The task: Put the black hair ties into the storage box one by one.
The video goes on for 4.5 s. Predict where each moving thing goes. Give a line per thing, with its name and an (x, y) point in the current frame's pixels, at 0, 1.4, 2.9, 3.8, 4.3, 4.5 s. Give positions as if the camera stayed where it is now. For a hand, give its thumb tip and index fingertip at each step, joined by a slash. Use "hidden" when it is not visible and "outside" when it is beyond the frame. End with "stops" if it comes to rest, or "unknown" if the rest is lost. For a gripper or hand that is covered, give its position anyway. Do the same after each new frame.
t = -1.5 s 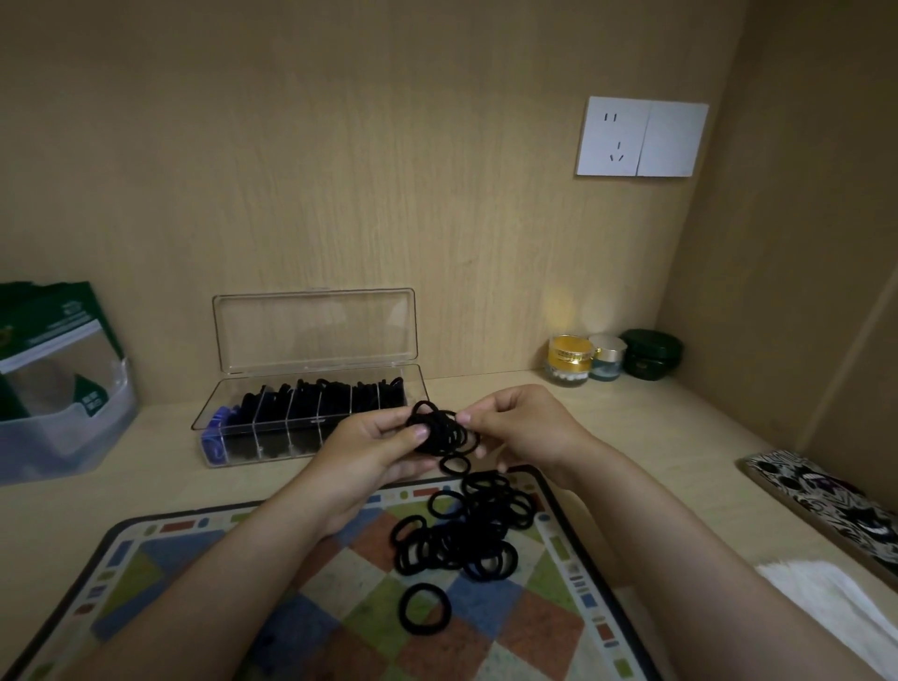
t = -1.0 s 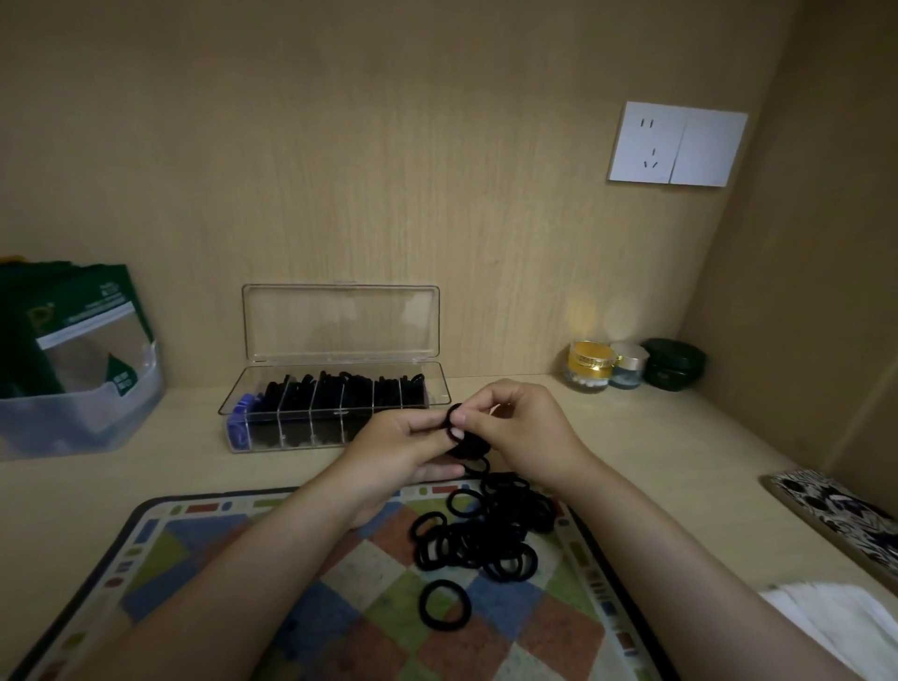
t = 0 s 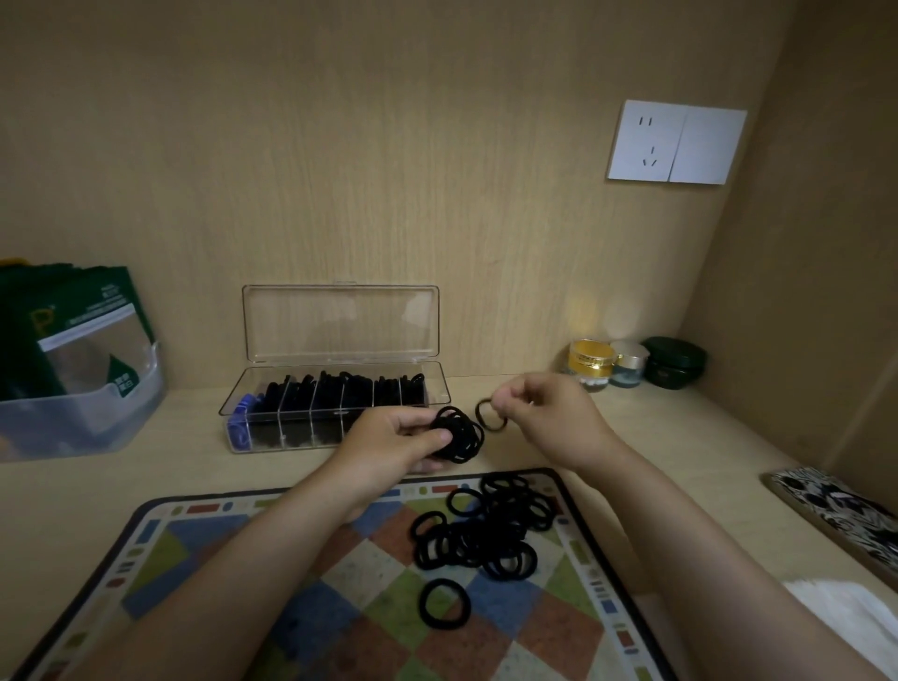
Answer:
bunch of thin black hair ties: (456, 435) (420, 379) (424, 404) hidden hidden hidden
bunch of black hair ties: (508, 503) (508, 503) (508, 503) (508, 494) (485, 483) (471, 481)
left hand: (446, 438)/(452, 421) (388, 385)/(403, 358) (413, 400)/(421, 365) (480, 482)/(494, 477) (452, 465)/(492, 463) (459, 437)/(474, 439)
right hand: (493, 397)/(491, 406) (430, 369)/(435, 381) (444, 384)/(435, 395) (533, 497)/(490, 479) (486, 481)/(494, 484) (472, 461)/(478, 468)

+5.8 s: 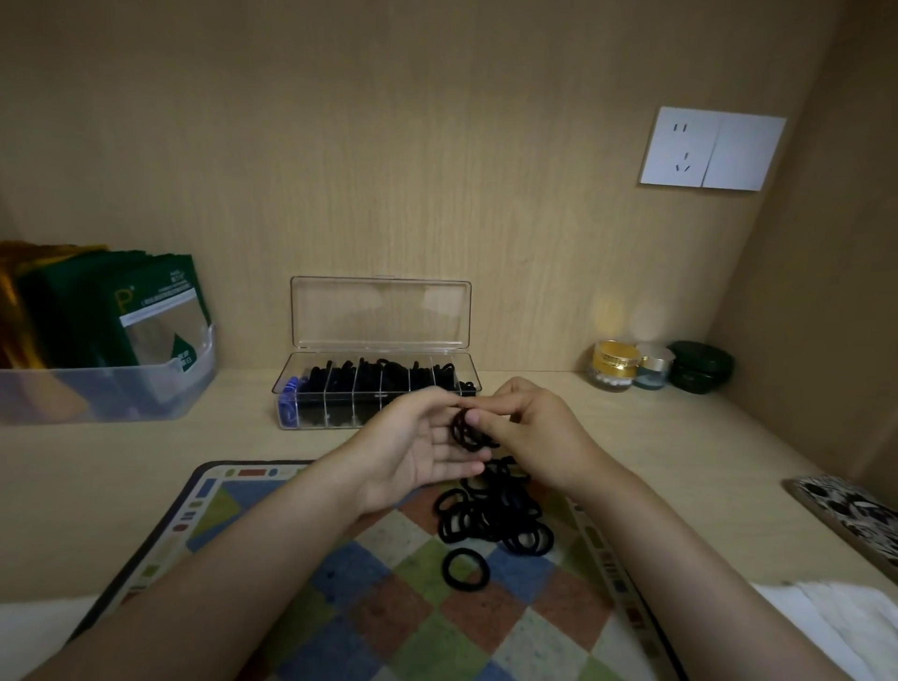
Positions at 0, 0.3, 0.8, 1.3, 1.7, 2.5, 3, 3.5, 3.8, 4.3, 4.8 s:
bunch of black hair ties: (473, 430) (457, 430) (439, 430) (465, 438) (466, 432) (438, 425) (475, 440) (456, 438) (455, 438) (459, 440) (474, 433)
left hand: (469, 406)/(490, 419) (458, 424)/(470, 416) (441, 420)/(452, 400) (469, 432)/(473, 420) (466, 435)/(474, 413) (439, 419)/(447, 394) (474, 426)/(479, 412) (454, 435)/(457, 409) (454, 434)/(458, 409) (460, 436)/(463, 406) (463, 427)/(476, 406)
right hand: (466, 412)/(454, 395) (484, 395)/(472, 389) (476, 469)/(473, 464) (468, 425)/(458, 429) (467, 426)/(466, 427) (462, 461)/(454, 461) (473, 423)/(480, 425) (511, 465)/(504, 462) (509, 468)/(493, 462) (516, 479)/(507, 479) (475, 422)/(481, 423)

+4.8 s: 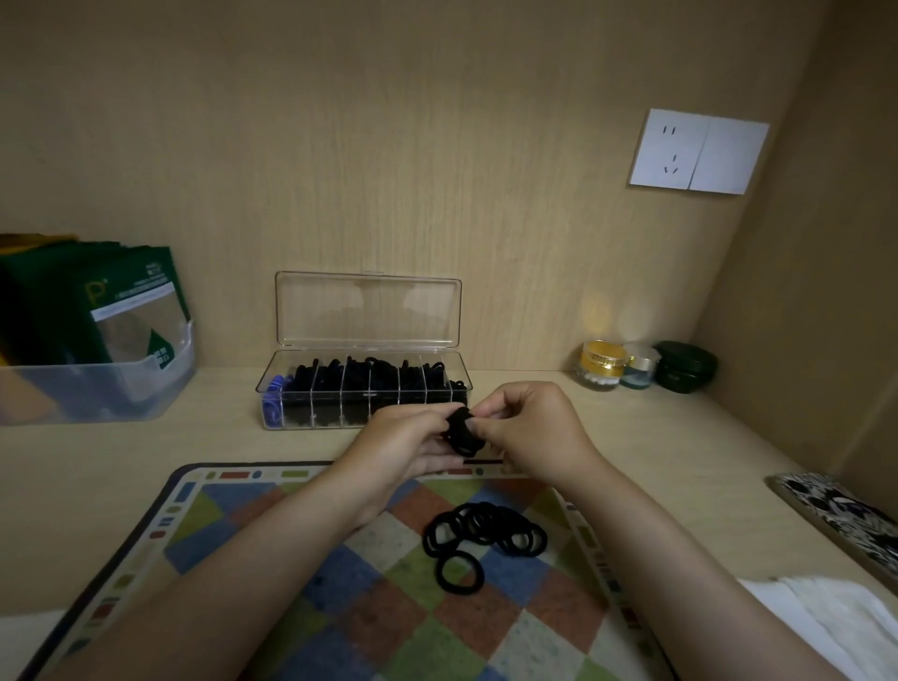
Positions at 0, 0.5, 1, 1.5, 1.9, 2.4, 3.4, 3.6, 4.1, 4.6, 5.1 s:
bunch of black hair ties: (464, 433) (461, 420) (467, 362) (447, 359) (439, 365) (441, 371) (441, 379) stops
left hand: (455, 426)/(467, 405) (457, 423)/(461, 398) (462, 365)/(472, 342) (427, 367)/(436, 334) (431, 372)/(437, 329) (429, 372)/(440, 329) (449, 379)/(449, 344) (451, 382)/(447, 341) (455, 440)/(463, 437) (456, 523)/(466, 503) (439, 500)/(447, 506)
right hand: (467, 422)/(473, 422) (463, 417)/(453, 416) (464, 357)/(465, 367) (452, 357)/(450, 356) (458, 362)/(463, 355) (458, 359)/(457, 367) (464, 367)/(449, 364) (467, 373)/(450, 357) (477, 442)/(461, 444) (494, 501)/(457, 493) (466, 511)/(460, 508)

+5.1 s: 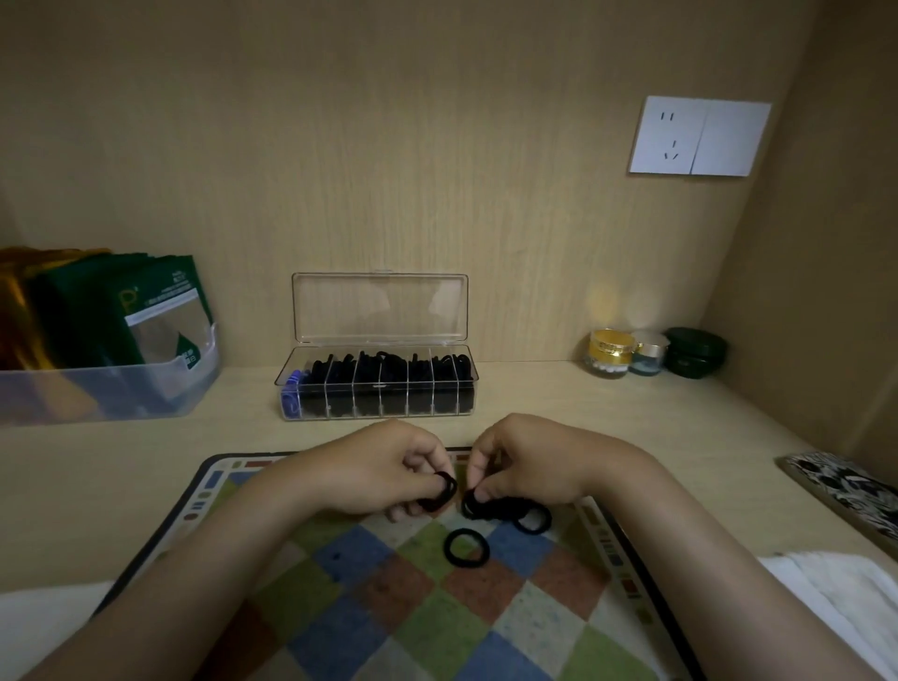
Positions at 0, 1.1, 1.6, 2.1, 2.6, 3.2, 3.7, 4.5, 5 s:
bunch of black hair ties: (488, 504) (502, 516) (468, 445) (448, 450) (439, 445) (449, 438) (420, 421) (446, 437) (439, 431)
thick black hair tie: (466, 548) (472, 522) hidden hidden hidden hidden hidden hidden hidden
left hand: (447, 482)/(454, 488) (479, 519)/(492, 516) (439, 442)/(454, 445) (450, 428)/(466, 442) (436, 442)/(461, 424) (416, 428)/(426, 423) (410, 394)/(424, 410) (414, 484)/(424, 478) (423, 479)/(430, 473)
right hand: (473, 493)/(468, 490) (525, 508)/(519, 499) (485, 427)/(475, 428) (460, 438)/(457, 441) (435, 435)/(429, 431) (452, 438)/(456, 436) (414, 422)/(417, 421) (442, 438)/(434, 437) (437, 432)/(429, 434)

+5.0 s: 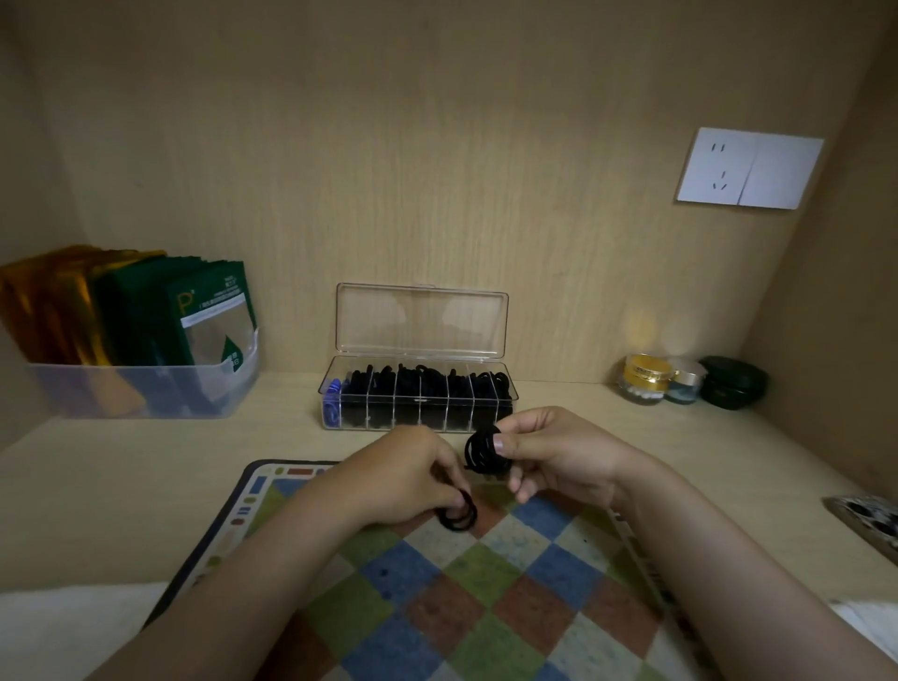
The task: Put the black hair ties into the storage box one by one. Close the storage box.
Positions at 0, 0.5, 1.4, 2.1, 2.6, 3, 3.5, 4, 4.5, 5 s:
bunch of black hair ties: (487, 451) (450, 436) (366, 345) (371, 378) (355, 381) (360, 379) (358, 380) (358, 380) (358, 380) hidden
left hand: (466, 498)/(473, 492) (453, 409)/(466, 419) (323, 340)/(337, 328) (340, 377)/(347, 355) (339, 376)/(343, 354) (337, 372)/(336, 342) (339, 320)/(344, 305) (341, 308)/(341, 289) (333, 390)/(343, 359) (356, 405)/(377, 365)
right hand: (488, 451)/(477, 453) (445, 436)/(447, 439) (353, 340)/(371, 345) (372, 368)/(378, 375) (358, 368)/(354, 384) (366, 367)/(354, 376) (503, 318)/(495, 309) (501, 320)/(499, 302) (505, 396)/(495, 361) (490, 400)/(471, 358)

